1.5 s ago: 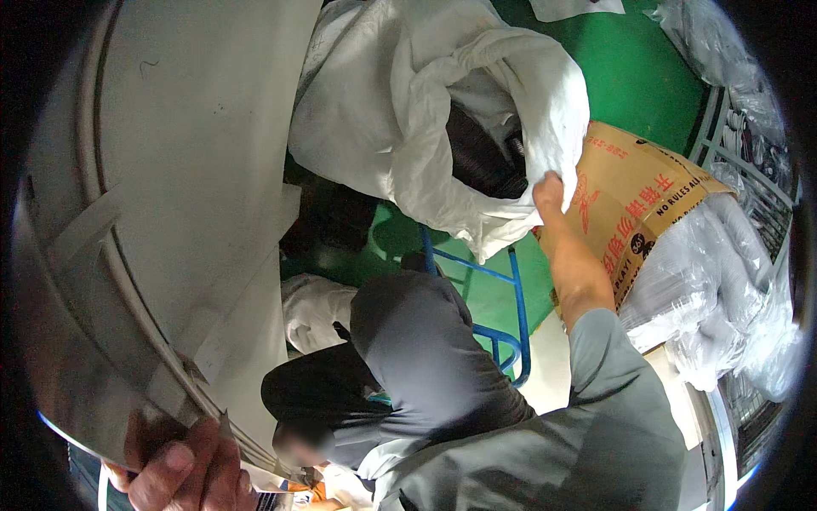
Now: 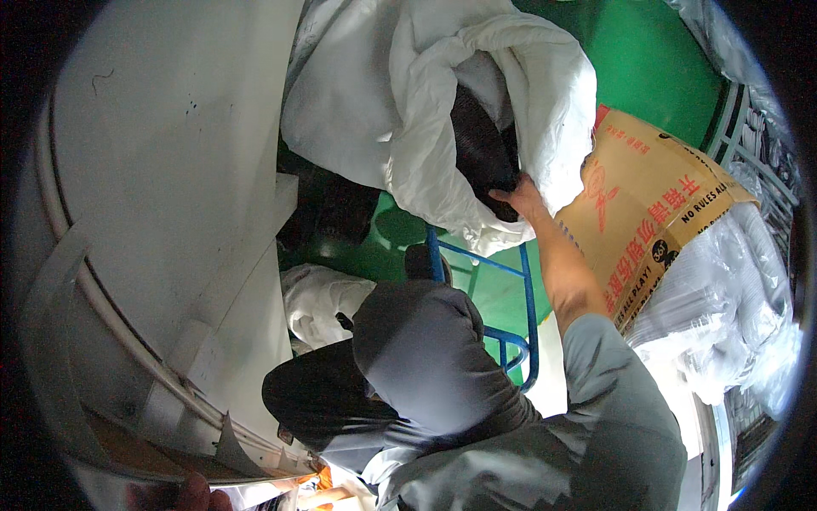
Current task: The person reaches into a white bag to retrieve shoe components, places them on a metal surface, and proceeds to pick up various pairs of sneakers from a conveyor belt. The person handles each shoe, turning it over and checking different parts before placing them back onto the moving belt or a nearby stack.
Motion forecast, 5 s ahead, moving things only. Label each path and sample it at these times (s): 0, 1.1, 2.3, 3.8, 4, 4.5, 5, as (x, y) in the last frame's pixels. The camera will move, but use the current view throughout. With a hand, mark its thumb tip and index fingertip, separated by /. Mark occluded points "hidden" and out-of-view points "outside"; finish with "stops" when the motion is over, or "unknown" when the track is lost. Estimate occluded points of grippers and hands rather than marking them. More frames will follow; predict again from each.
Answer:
stack of black shoe inserts: (502, 192) (469, 258) (258, 506) hidden hidden hidden hidden
left hand: (233, 504)/(221, 492) (281, 453)/(223, 505) (282, 509)/outside outside outside (233, 442)/(216, 446) (243, 505)/(232, 481)
right hand: (486, 196)/(502, 177) (604, 203)/(484, 194) (230, 504)/(233, 493) (254, 506)/(249, 494) (314, 498)/(312, 484) (525, 224)/(521, 216) (510, 162)/(503, 164)

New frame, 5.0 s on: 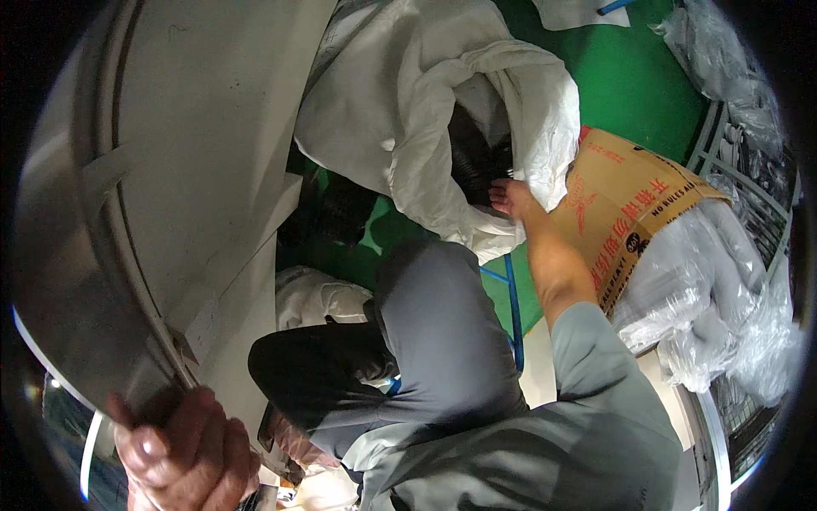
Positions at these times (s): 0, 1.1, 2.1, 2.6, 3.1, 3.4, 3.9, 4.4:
stack of black shoe inserts: hidden (514, 173) (525, 148) (522, 152) (515, 117) (497, 121) outside (106, 411)
left hand: (231, 453)/(223, 427) (236, 447)/(227, 434) (227, 442)/(221, 425) (222, 447)/(215, 427) (216, 448)/(212, 426) (256, 406)/(249, 402) outside/(257, 492) (104, 421)/(90, 391)
right hand: (498, 178)/(491, 181) (517, 170)/(516, 163) (521, 169)/(511, 151) (518, 181)/(509, 166) (520, 124)/(529, 90) (580, 112)/(515, 35) unknown

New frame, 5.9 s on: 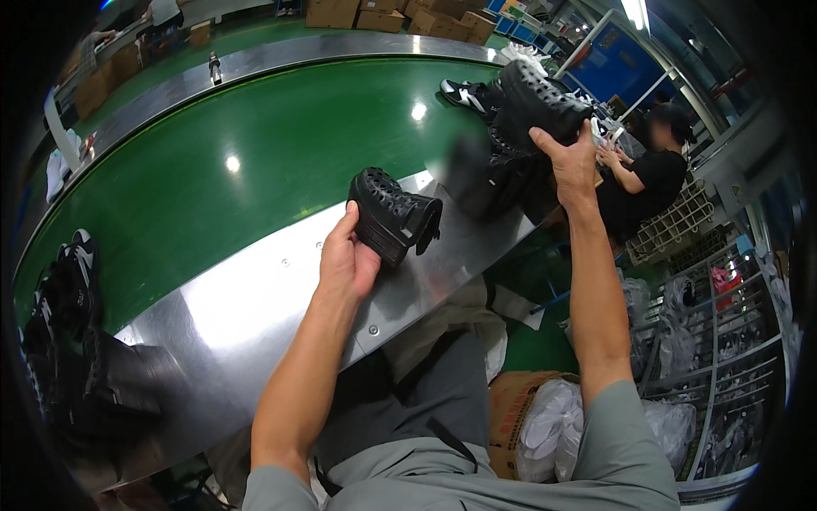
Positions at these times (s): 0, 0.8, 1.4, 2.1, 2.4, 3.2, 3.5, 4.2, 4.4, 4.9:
stack of black shoe inserts: (393, 217) (398, 224) (410, 230) (429, 220) (426, 219) (544, 110) (511, 124) (515, 131) (504, 137) hidden
thin bunch of black shoe inserts: hidden hidden hidden hidden hidden hidden hidden (517, 116) (526, 104) (574, 250)
left hand: (351, 202)/(370, 194) (354, 205)/(377, 199) (399, 224)/(400, 211) (379, 226)/(373, 225) (375, 228)/(370, 227) (380, 232)/(377, 234) (379, 232)/(376, 235) (379, 232)/(376, 235) (378, 232)/(375, 235) (431, 303)/(426, 248)
right hand: (533, 130)/(556, 111) (519, 167)/(543, 138) (401, 270)/(440, 224) (426, 247)/(454, 209) (420, 255)/(461, 206) (537, 129)/(560, 114) (515, 139)/(546, 122) (518, 136)/(551, 125) (525, 125)/(556, 112) (574, 268)/(581, 261)

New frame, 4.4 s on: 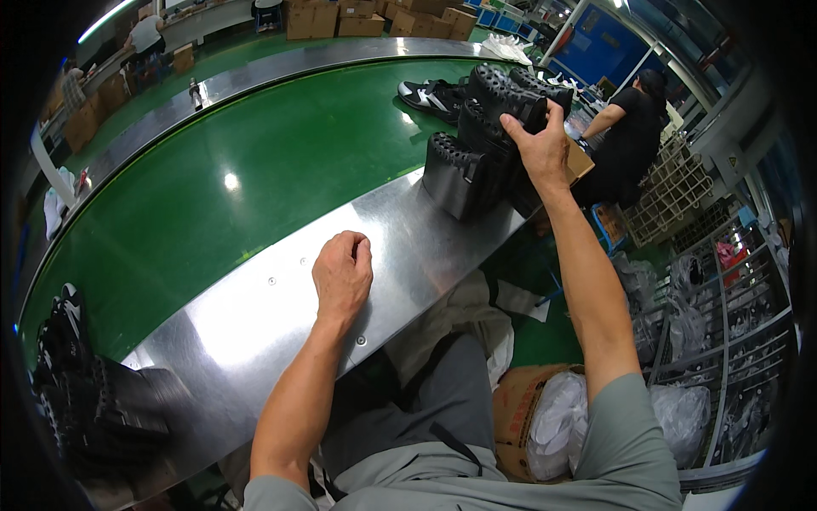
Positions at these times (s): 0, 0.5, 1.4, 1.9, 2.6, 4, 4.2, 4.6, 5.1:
thin bunch of black shoe inserts: (507, 96) (572, 242) (464, 364) hidden hidden hidden hidden hidden hidden
left hand: (364, 243)/(362, 246) (423, 310)/(414, 255) (398, 321)/(402, 261) (428, 310)/(419, 266) (170, 423)/(161, 437) (148, 437)/(150, 451) (148, 450)/(148, 456) (196, 443)/(196, 443) (328, 256)/(323, 247)
right hand: (504, 118)/(537, 100) (572, 261)/(579, 253) (475, 388)/(463, 402) (483, 305)/(475, 308) (397, 206)/(396, 219) (402, 210)/(399, 217) (387, 215)/(386, 224) (397, 217)/(395, 226) (392, 219)/(391, 230)

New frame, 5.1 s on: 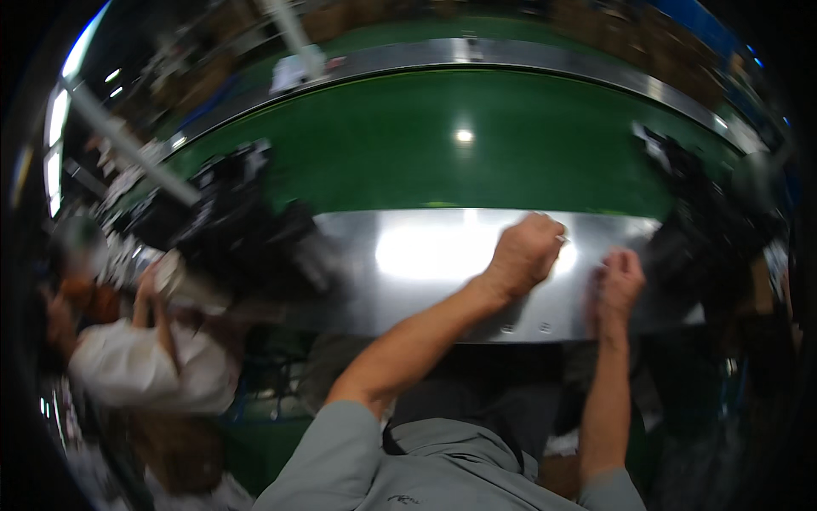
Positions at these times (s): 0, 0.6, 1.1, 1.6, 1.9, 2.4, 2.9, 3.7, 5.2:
black and grey left sneaker: (656, 153) (656, 153) (656, 153) (656, 153) (656, 153) (656, 153) (656, 153) (640, 157) (529, 258)
black and grey right sneaker: (679, 160) (679, 160) (679, 160) (679, 160) (679, 160) (679, 160) (679, 160) (661, 152) (571, 268)
right hand: (612, 248)/(606, 257) (603, 261)/(598, 260) (541, 352)/(522, 354) (484, 487)/(442, 458) (489, 475)/(457, 460) (497, 457)/(472, 465) (541, 378)/(542, 370) (664, 186)/(683, 174) (723, 209)/(743, 214)

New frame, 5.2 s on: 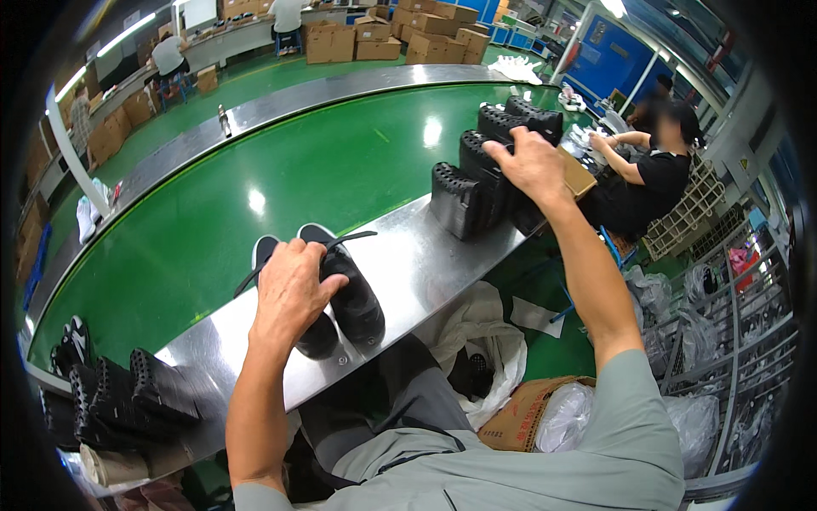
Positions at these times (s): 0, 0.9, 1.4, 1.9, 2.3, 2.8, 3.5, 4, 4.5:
black and grey left sneaker: (296, 307) (296, 318) (296, 318) (296, 318) (296, 318) (292, 298) (262, 309) stops
black and grey right sneaker: (347, 287) (351, 299) (364, 305) (379, 295) (377, 280) (361, 267) (328, 290) stops
black perforated shoe insert: (504, 125) (390, 284) (407, 275) (371, 263) (373, 258) hidden hidden hidden hidden
black perforated shoe insert: hidden hidden hidden hidden hidden hidden (77, 402) (253, 346) (315, 386)
left hand: (336, 274)/(320, 257) (332, 246)/(321, 259) (346, 256)/(337, 246) (364, 241)/(355, 244) (376, 276)/(341, 222) (344, 318)/(313, 293) (97, 391)/(83, 402) (319, 400)/(278, 388) (274, 341)/(265, 320)
right hand: (485, 146)/(511, 136) (412, 276)/(421, 270) (433, 245)/(454, 264) (372, 274)/(394, 265) (385, 277)/(401, 265) (381, 259)/(386, 254) (349, 288)/(357, 285) (305, 325)/(279, 342) (343, 417)/(345, 365)

